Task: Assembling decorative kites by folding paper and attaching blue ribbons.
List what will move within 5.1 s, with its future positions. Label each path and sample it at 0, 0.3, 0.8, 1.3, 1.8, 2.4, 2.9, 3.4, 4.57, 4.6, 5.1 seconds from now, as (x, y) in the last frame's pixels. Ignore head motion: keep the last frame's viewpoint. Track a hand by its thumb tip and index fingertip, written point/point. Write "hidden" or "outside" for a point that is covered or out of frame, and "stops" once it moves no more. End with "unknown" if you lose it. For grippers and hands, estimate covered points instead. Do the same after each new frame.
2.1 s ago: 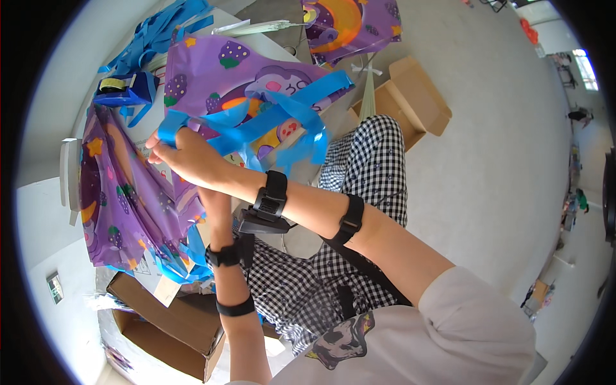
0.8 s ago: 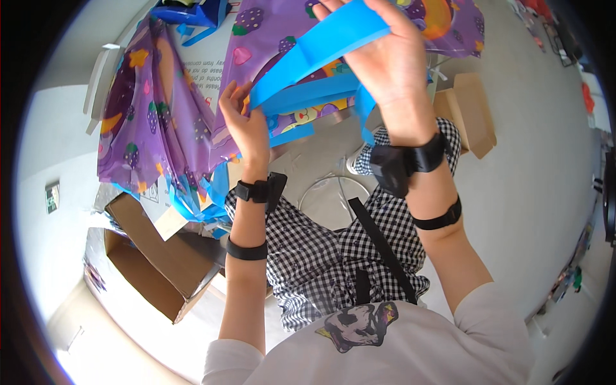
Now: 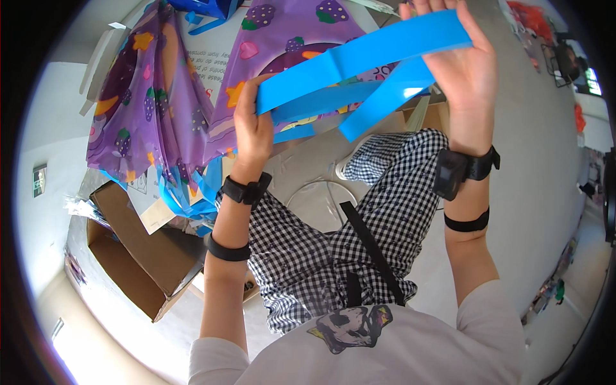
long blue ribbon: (356, 58) (370, 73) (362, 88) (346, 96) (343, 96) (347, 96) (353, 94) (354, 95) (345, 96) stops
left hand: (264, 106)/(274, 79) (244, 117)/(250, 92) (240, 124)/(243, 98) (248, 125)/(252, 93) (247, 120)/(261, 94) (236, 128)/(248, 99) (287, 134)/(298, 93) (327, 142)/(323, 103) (326, 137)/(318, 93) (325, 138)/(321, 96) (327, 135)/(323, 96)
right hand: outside (503, 36)/(489, 21) (465, 72)/(454, 64) (448, 77)/(439, 69) (448, 81)/(439, 73) (454, 83)/(439, 73) (453, 77)/(439, 67) (457, 64)/(451, 56) (379, 89)/(372, 61) (377, 89)/(372, 61) (384, 97)/(385, 62)

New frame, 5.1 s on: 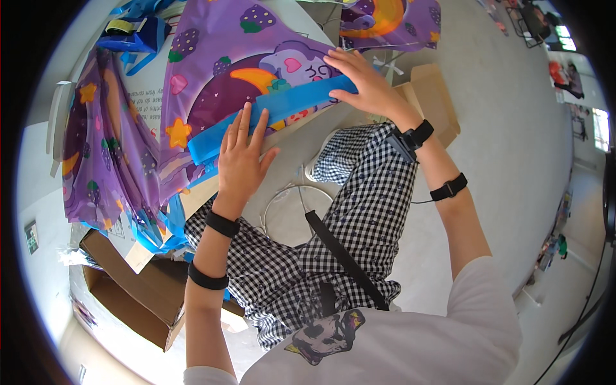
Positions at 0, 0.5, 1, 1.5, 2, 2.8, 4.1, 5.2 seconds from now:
long blue ribbon: (291, 101) (285, 102) (283, 106) (284, 102) (282, 105) (273, 117) hidden (376, 68)
purple cartoon kite sheet: (241, 75) (241, 75) (241, 75) (241, 75) (241, 75) (239, 87) (250, 82) (253, 82)
left hand: (277, 148)/(263, 110) (274, 146)/(263, 108) (263, 135)/(260, 107) (262, 133)/(264, 104) (256, 142)/(261, 114) (230, 163)/(230, 142) (212, 115)/(204, 120) (220, 126)/(201, 128)
right hand: (331, 95)/(325, 57) (311, 116)/(300, 87) (314, 115)/(301, 94) (313, 105)/(302, 92) (318, 104)/(306, 92) (330, 102)/(319, 95) (317, 68)/(326, 65) (262, 148)/(251, 110)

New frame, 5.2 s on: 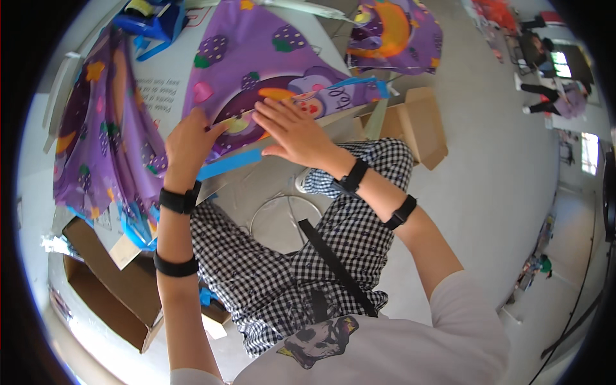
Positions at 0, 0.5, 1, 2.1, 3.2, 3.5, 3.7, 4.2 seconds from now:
left hand: (224, 126)/(205, 126) (260, 151)/(243, 118) (258, 149)/(241, 117) (263, 149)/(246, 116) (192, 139)/(187, 136) (197, 141)/(192, 139) (198, 140)/(192, 138) (201, 148)/(194, 147)
right hand: (263, 153)/(257, 114) (307, 92)/(308, 80) (335, 89)/(344, 80) (256, 147)/(252, 111) (261, 138)/(256, 115) (265, 122)/(259, 114) (263, 107)/(261, 105) (265, 111)/(263, 110)

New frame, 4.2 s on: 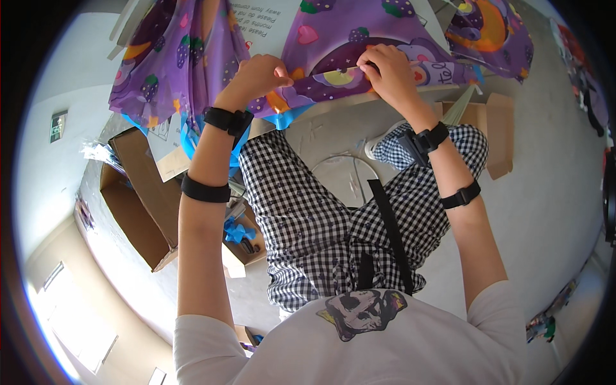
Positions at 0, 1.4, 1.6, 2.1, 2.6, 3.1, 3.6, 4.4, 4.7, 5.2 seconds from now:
purple cartoon kite sheet: (360, 42) (366, 33) (365, 35) (371, 38) stops
left hand: (289, 81)/(280, 79) (347, 86)/(347, 60) (344, 85)/(346, 60) (350, 86)/(354, 61) (356, 91)/(360, 64) (344, 92)/(345, 68) (337, 92)/(337, 69) (358, 82)/(360, 58) (371, 80)/(373, 59) (367, 93)/(371, 73)
right hand: (365, 64)/(363, 62) (359, 70)/(360, 55) (376, 79)/(388, 54) (432, 72)/(455, 58) (483, 29)/(482, 31) (451, 131)/(451, 137) (451, 134)/(448, 138) (445, 238)/(445, 239) (489, 255)/(489, 253) (519, 89)/(513, 80)

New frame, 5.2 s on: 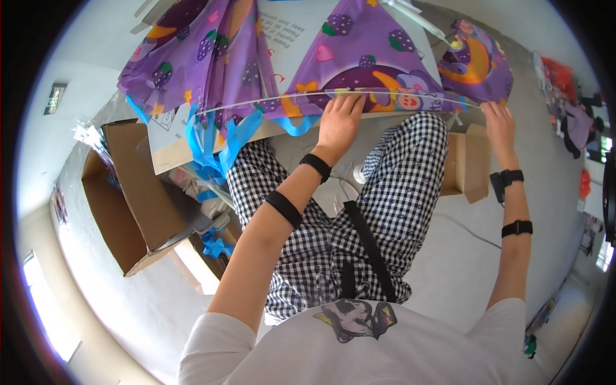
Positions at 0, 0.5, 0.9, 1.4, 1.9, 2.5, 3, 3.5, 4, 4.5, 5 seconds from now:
thin white kite rod: (342, 92) (346, 100) (360, 97) (381, 94) (363, 95) (366, 96) (369, 101) (363, 105) stops
left hand: (357, 114)/(362, 96) (354, 118)/(359, 104) (348, 116)/(358, 100) (345, 112)/(354, 100) (351, 115)/(358, 101) (351, 114)/(360, 101) (353, 121)/(361, 104) (361, 128)/(366, 108) (365, 131)/(370, 111) unknown
right hand: (489, 113)/(484, 106) (477, 108)/(472, 99) (474, 103)/(469, 94) (417, 99)/(412, 93) (406, 94)/(405, 88) (408, 94)/(407, 92) (411, 96)/(410, 93) outside outside outside outside

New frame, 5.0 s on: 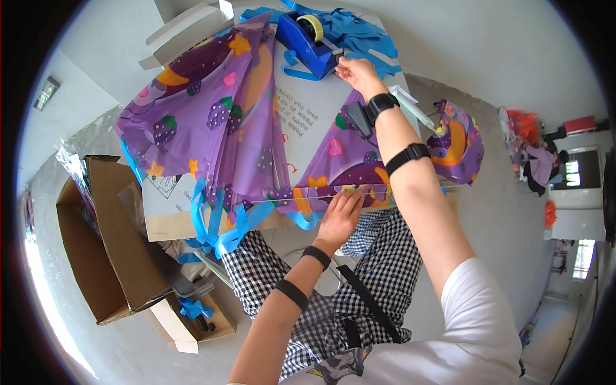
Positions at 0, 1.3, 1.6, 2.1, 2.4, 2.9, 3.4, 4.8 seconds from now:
piece of clear tape: (338, 65) (360, 187) (360, 186) (361, 186) (363, 188) (360, 185) (358, 187) hidden
left hand: (356, 213)/(361, 195) (349, 202)/(357, 191) (351, 202)/(360, 187) (352, 198)/(364, 181) (353, 197)/(360, 181) (346, 197)/(355, 176) (346, 206)/(352, 191) (358, 209)/(362, 192)
right hand: (335, 59)/(337, 62) (366, 183)/(376, 181) (365, 184)/(373, 183) (368, 180)/(368, 181) (375, 185)/(368, 183) (366, 205)/(365, 191) (373, 199)/(367, 184) (362, 100)/(353, 96)

